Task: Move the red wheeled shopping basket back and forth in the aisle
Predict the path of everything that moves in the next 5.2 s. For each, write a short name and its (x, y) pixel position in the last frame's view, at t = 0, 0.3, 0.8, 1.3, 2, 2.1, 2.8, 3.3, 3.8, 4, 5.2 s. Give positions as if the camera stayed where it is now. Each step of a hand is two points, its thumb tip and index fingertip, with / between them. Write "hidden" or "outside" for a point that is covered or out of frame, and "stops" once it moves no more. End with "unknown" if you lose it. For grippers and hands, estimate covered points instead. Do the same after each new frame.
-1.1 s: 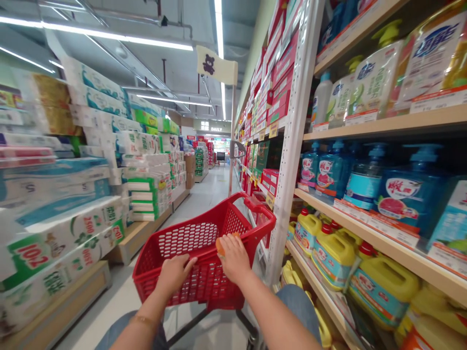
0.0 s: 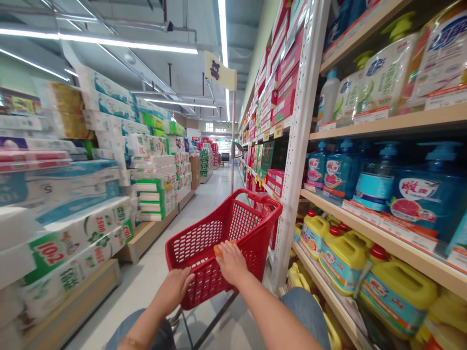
red wheeled shopping basket with flag: (221, 248) (225, 244) (225, 243) (226, 242) (221, 242) (220, 243) (214, 245) (211, 247) (205, 249) (202, 249) (212, 257)
small orange cloth: (220, 249) (214, 256) (217, 262) (226, 270) (231, 267) (241, 263) (236, 265) (244, 263) (250, 261) (236, 258) (235, 246)
left hand: (194, 273)/(192, 279) (201, 272)/(200, 280) (211, 279)/(207, 283) (215, 276)/(209, 278) (214, 277)/(208, 280) (216, 279)/(210, 280) (228, 278)/(224, 272) (222, 259)/(216, 257) (220, 257)/(212, 254) (221, 258)/(214, 256) (210, 248)/(205, 248)
right hand: (217, 257)/(217, 244) (211, 265)/(213, 250) (215, 267)/(216, 254) (223, 278)/(223, 263) (231, 271)/(230, 261) (240, 266)/(239, 258) (236, 272)/(235, 262) (243, 269)/(244, 258) (248, 267)/(250, 256) (237, 266)/(239, 252) (234, 253)/(235, 240)

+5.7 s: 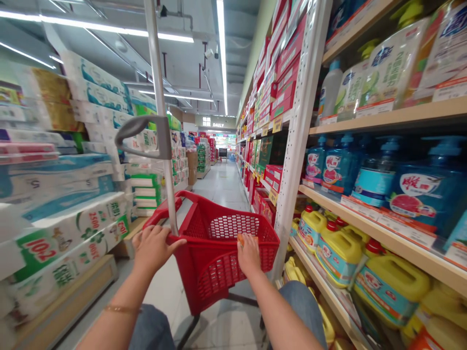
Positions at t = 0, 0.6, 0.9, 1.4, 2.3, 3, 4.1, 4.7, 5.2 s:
red wheeled shopping basket with flag: (212, 249) (216, 250) (219, 249) (213, 249) (204, 236) (202, 241) (217, 241) (218, 242) (220, 245)
small orange cloth: (242, 239) (233, 236) (210, 238) (208, 238) (207, 232) (229, 233) (220, 227) (237, 217) (236, 217)
left hand: (182, 240)/(170, 237) (186, 242)/(173, 242) (188, 242)/(177, 245) (188, 246)/(174, 252) (205, 247)/(208, 238) (196, 238)/(185, 219) (200, 243)/(195, 233) (204, 241)/(195, 234) (205, 252)/(197, 247)
right hand: (240, 244)/(241, 235) (232, 241)/(234, 231) (211, 245)/(213, 231) (208, 246)/(208, 231) (205, 246)/(207, 227) (225, 234)/(226, 225) (217, 230)/(222, 215) (230, 217)/(235, 211) (231, 220)/(234, 212)

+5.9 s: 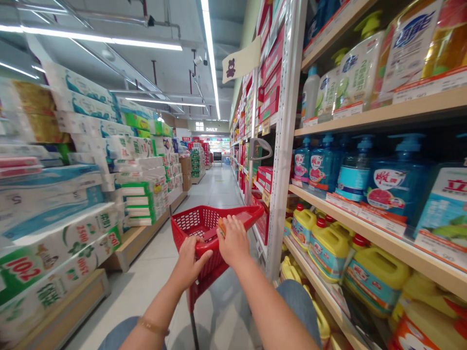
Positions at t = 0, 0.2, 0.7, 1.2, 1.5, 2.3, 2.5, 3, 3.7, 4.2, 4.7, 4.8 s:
red wheeled shopping basket with flag: (212, 245) (209, 246) (203, 247) (197, 251) (194, 256) (195, 263) (196, 263) (203, 257) (210, 253) (213, 247) (217, 241) (217, 240)
small orange cloth: (222, 227) (209, 234) (214, 237) (218, 236) (231, 231) (224, 240) (229, 235) (224, 238) (197, 255) (198, 264) (211, 263) (219, 260)
left hand: (209, 250)/(205, 244) (211, 249)/(210, 240) (216, 246)/(217, 237) (219, 244)/(220, 236) (219, 246)/(215, 244) (207, 251)/(202, 260) (204, 254)/(198, 263) (196, 261)/(189, 269) (190, 265)/(183, 275) (197, 271)/(195, 279) (208, 273)/(207, 273) (203, 271)/(201, 272)
right hand: (219, 230)/(222, 219) (207, 241)/(210, 228) (213, 239)/(217, 227) (215, 243)/(221, 228) (228, 236)/(232, 227) (223, 246)/(224, 232) (226, 242)/(230, 229) (219, 247)/(222, 234) (195, 264)/(197, 248) (197, 271)/(199, 255) (210, 273)/(210, 257) (217, 268)/(216, 255)

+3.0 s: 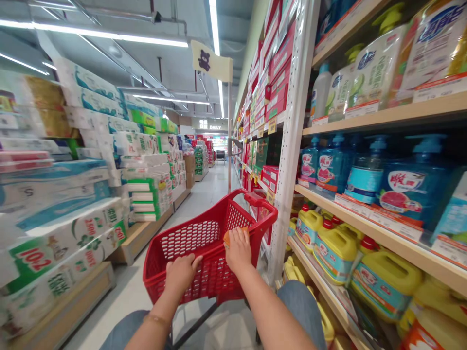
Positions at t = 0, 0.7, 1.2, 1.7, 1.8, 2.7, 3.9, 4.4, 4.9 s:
red wheeled shopping basket with flag: (208, 255) (214, 250) (217, 245) (221, 239) (222, 238) (219, 238) (215, 239) (212, 241) (206, 243)
small orange cloth: (228, 236) (202, 253) (203, 261) (216, 261) (224, 258) (225, 262) (241, 257) (239, 261) (246, 260)
left hand: (200, 258)/(193, 266) (194, 262)/(187, 271) (202, 268)/(199, 276) (212, 270)/(211, 271) (207, 269)/(205, 270) (208, 267)/(207, 271) (225, 271)/(223, 262) (228, 265)/(224, 256) (223, 256)/(219, 254)
right hand: (224, 245)/(227, 232) (200, 261)/(202, 246) (202, 268)/(203, 252) (214, 271)/(214, 255) (222, 266)/(220, 253) (225, 270)/(226, 254) (240, 264)/(239, 253) (240, 267)/(239, 257) (244, 268)/(246, 254)

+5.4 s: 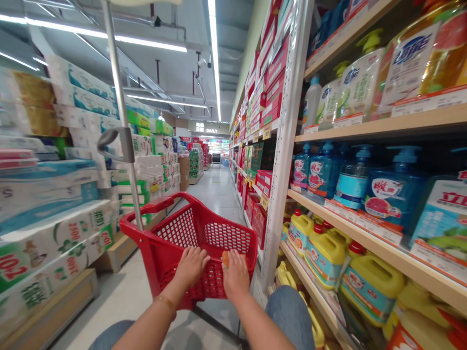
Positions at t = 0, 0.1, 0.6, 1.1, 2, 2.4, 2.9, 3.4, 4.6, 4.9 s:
red wheeled shopping basket with flag: (192, 251) (188, 252) (189, 257) (191, 258) (204, 257) (205, 259) (211, 254) (212, 254) (203, 246) (196, 242)
small orange cloth: (226, 259) (231, 258) (220, 254) (213, 252) (228, 246) (208, 248) (204, 241) (202, 243) (210, 241) (193, 234)
left hand: (206, 255)/(203, 257) (198, 251)/(194, 254) (199, 253)/(195, 255) (202, 251)/(197, 253) (171, 241)/(161, 235) (171, 247)/(161, 249) (189, 247)/(180, 248) (187, 245)/(176, 252) (195, 255)/(193, 239) (195, 255)/(196, 239)
right hand: (227, 264)/(229, 251) (233, 265)/(235, 252) (221, 261)/(224, 247) (215, 256)/(218, 243) (227, 251)/(230, 240) (207, 255)/(210, 240) (205, 249)/(206, 235) (201, 248)/(203, 234) (207, 249)/(207, 232) (193, 239)/(195, 227)

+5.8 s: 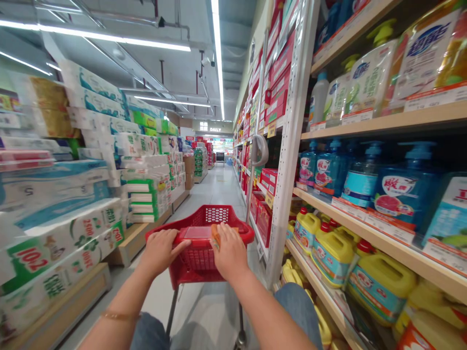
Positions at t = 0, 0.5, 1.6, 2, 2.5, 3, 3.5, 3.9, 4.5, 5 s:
red wheeled shopping basket with flag: (204, 245) (214, 244) (218, 247) (217, 247) (212, 247) (209, 248) (208, 250) (204, 258) (208, 259) (211, 253)
small orange cloth: (216, 233) (210, 230) (212, 230) (224, 228) (225, 233) (220, 237) (227, 239) (239, 236) (230, 241) (231, 237)
left hand: (189, 241)/(180, 238) (196, 232)/(194, 237) (206, 237)/(201, 244) (207, 235)/(206, 247) (212, 239)/(217, 244) (213, 240)/(218, 240) (223, 244)/(223, 243) (218, 245)/(218, 250) (214, 251)/(210, 257) (204, 252)/(199, 259)
right hand: (214, 241)/(217, 224) (209, 235)/(214, 220) (211, 232)/(213, 221) (222, 230)/(224, 219) (224, 235)/(226, 224) (219, 240)/(223, 228) (228, 245)/(232, 230) (238, 244)/(242, 229) (230, 247)/(233, 233) (227, 244)/(230, 231)

